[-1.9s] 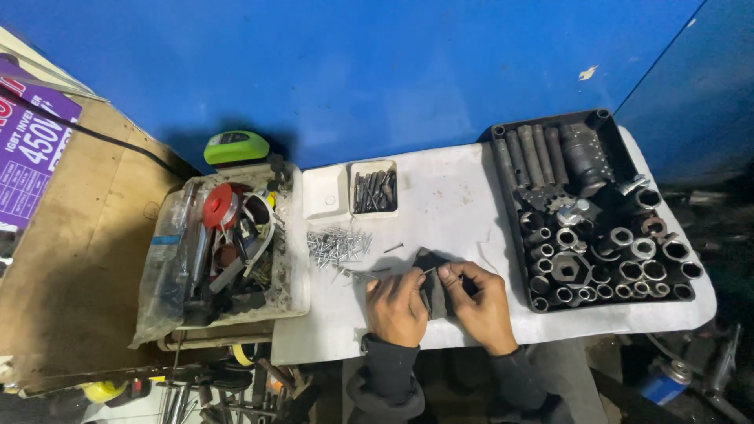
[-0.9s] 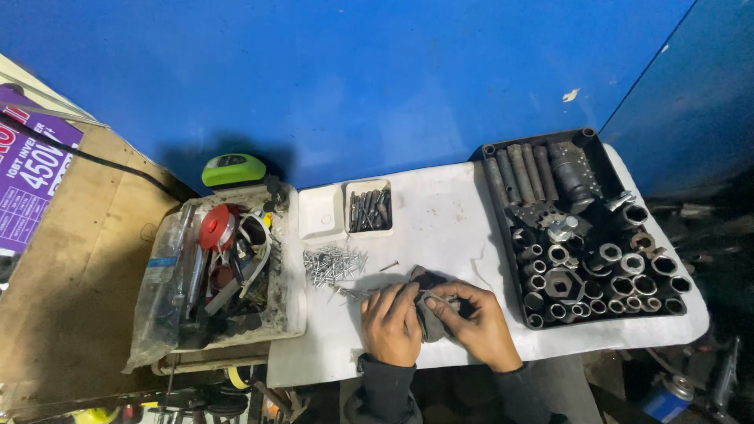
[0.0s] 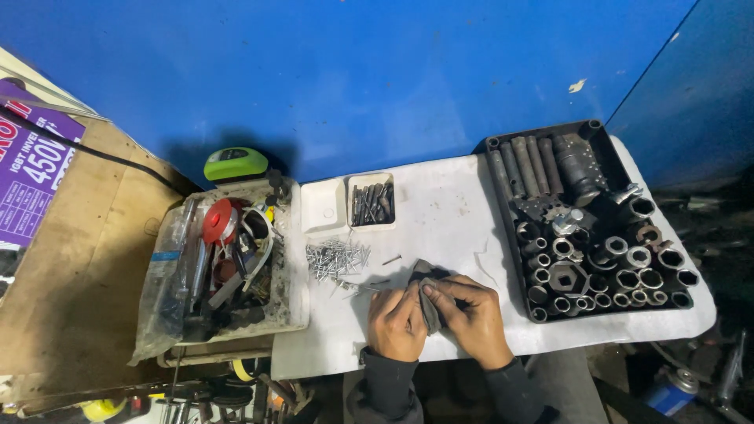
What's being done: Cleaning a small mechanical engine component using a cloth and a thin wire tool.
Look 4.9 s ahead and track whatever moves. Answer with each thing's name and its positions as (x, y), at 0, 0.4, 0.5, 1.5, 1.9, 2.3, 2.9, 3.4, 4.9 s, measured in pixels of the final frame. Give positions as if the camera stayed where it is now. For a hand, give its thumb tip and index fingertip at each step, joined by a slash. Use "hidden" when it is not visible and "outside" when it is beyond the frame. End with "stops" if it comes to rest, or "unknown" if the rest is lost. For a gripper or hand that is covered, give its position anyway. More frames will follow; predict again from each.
dark grey cloth: (428, 297) (429, 296) (429, 297) (431, 301) (430, 297) (430, 302) (417, 309) (421, 300) (421, 303)
thin silver drill bit: hidden hidden hidden hidden (429, 277) (415, 285) (390, 300) (410, 297) (413, 293)
left hand: (416, 301)/(418, 283) (416, 301)/(419, 285) (416, 301)/(419, 286) (422, 300)/(421, 287) (421, 302)/(422, 289) (427, 298)/(425, 284) (368, 290)/(368, 282) (398, 288)/(394, 281) (398, 291)/(401, 290)
right hand: (429, 294)/(426, 283) (429, 297)/(426, 287) (428, 298)/(425, 287) (437, 295)/(436, 282) (431, 298)/(430, 284) (430, 305)/(422, 293) (419, 308)/(416, 299) (433, 292)/(430, 284) (425, 298)/(422, 289)

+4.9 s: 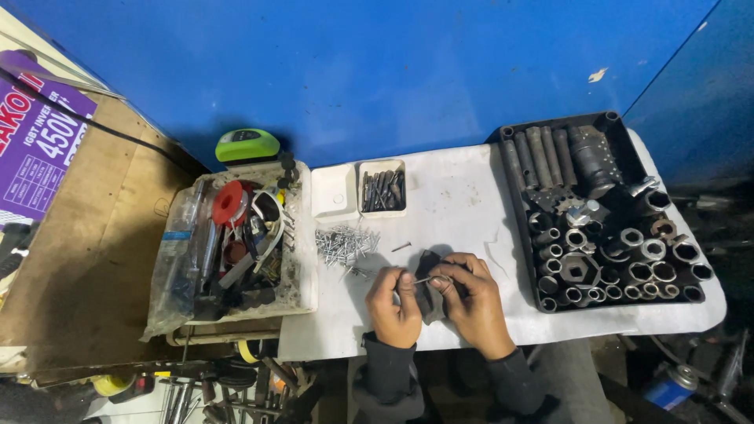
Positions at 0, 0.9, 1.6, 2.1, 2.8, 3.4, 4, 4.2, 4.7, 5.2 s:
left hand: (407, 276)/(410, 275) (403, 275)/(408, 267) (397, 270)/(404, 272) (421, 290)/(433, 272) (431, 281)/(433, 268) unknown
right hand: (434, 285)/(432, 275) (446, 276)/(447, 288) (431, 291)/(432, 285) (445, 281)/(442, 271) (444, 280)/(444, 272) (441, 273)/(441, 269) stops

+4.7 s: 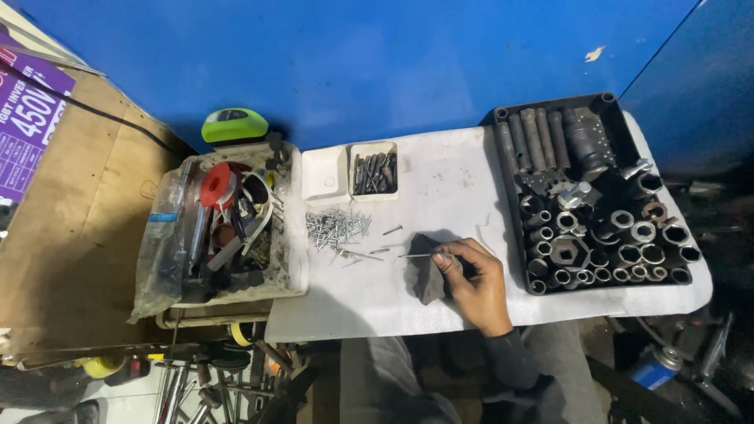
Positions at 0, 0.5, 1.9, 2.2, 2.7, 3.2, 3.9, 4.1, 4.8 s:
thin silver drill bit: (416, 256) (417, 254) (375, 202) hidden hidden hidden hidden hidden hidden
short thin drill bit: (379, 251) (379, 251) hidden hidden (383, 253) (408, 258) hidden hidden hidden
left hand: outside outside (365, 215)/(364, 207) (357, 218)/(354, 203) (375, 269)/(376, 255) (398, 270)/(402, 261) (417, 272)/(424, 257) (422, 262)/(423, 262) (424, 256)/(424, 269)
right hand: (434, 256)/(435, 253) (435, 256)/(435, 252) (448, 250)/(447, 246) (447, 252)/(447, 249) (445, 254)/(445, 249) (444, 257)/(445, 250) (436, 269)/(432, 259) stops

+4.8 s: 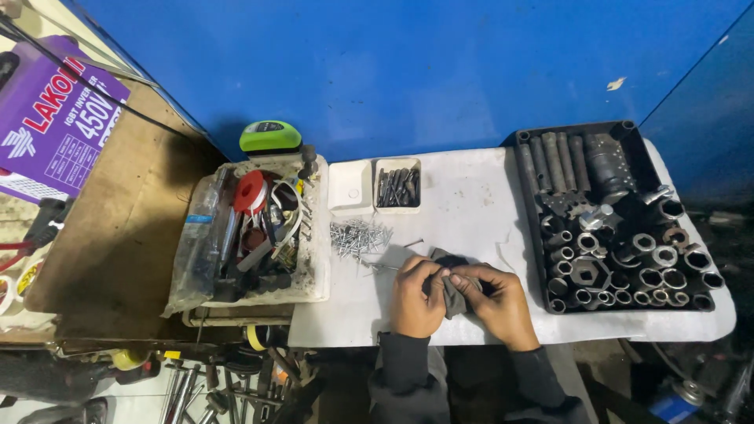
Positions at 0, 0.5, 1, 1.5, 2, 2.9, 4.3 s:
short thin drill bit: hidden (443, 268) (446, 270) (455, 263) (457, 257) hidden hidden
left hand: (444, 269)/(444, 282) (432, 262)/(437, 273) (444, 268)/(444, 267) (445, 269)/(448, 266) (441, 269)/(455, 255) (442, 259)/(447, 278) (444, 261)/(445, 270)
right hand: (452, 281)/(448, 273) (456, 276)/(452, 268) (451, 279)/(447, 271) (464, 270)/(461, 264) (464, 266)/(464, 263) (452, 279)/(450, 274) (457, 270)/(465, 244)

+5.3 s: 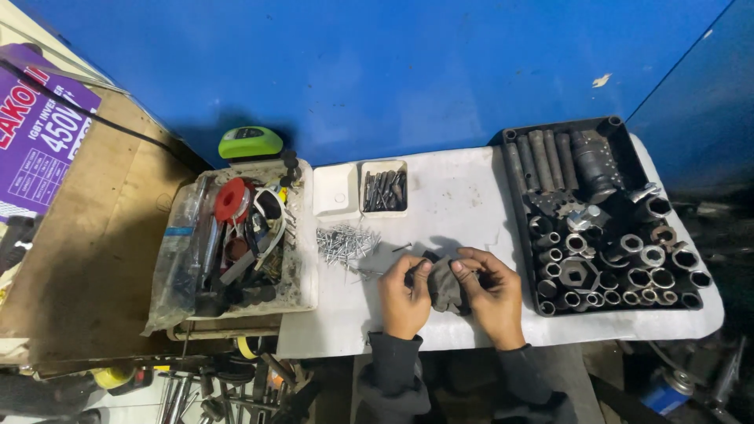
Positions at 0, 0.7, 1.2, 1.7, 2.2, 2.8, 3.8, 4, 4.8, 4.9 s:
dark grey cloth: (444, 286) (453, 283) (453, 287) (460, 283) (453, 290) (451, 296) stops
left hand: (426, 260)/(429, 269) (391, 227)/(389, 229) (405, 269)/(402, 256) (413, 262)/(413, 258) (415, 275)/(420, 266) (431, 281)/(436, 279) (427, 290)/(432, 281) (427, 289)/(430, 282) stops
right hand: (452, 267)/(457, 251) (467, 266)/(467, 259) (471, 268)/(469, 260) (478, 267)/(476, 259) (463, 278)/(464, 274) (454, 282)/(451, 277) (446, 291)/(441, 277) (446, 290)/(442, 278) (449, 282)/(447, 269) (451, 280)/(448, 271)

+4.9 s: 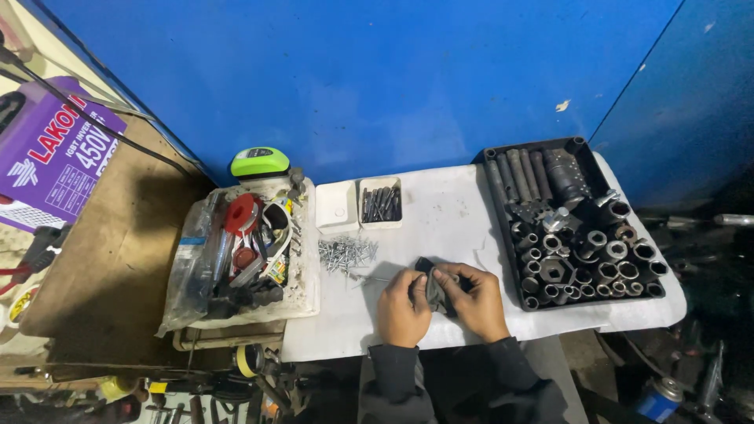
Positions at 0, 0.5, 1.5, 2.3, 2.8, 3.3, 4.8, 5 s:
left hand: (422, 282)/(423, 281) (413, 282)/(416, 273) (417, 286)/(424, 280) (416, 279)/(424, 279) (419, 276)/(424, 278) (414, 275)/(418, 294) (417, 275)/(419, 288) (415, 273)/(416, 296)
right hand: (439, 278)/(437, 270) (448, 271)/(445, 266) (440, 283)/(436, 285) (436, 280)/(434, 277) (431, 284)/(428, 277) (431, 291)/(428, 281) stops

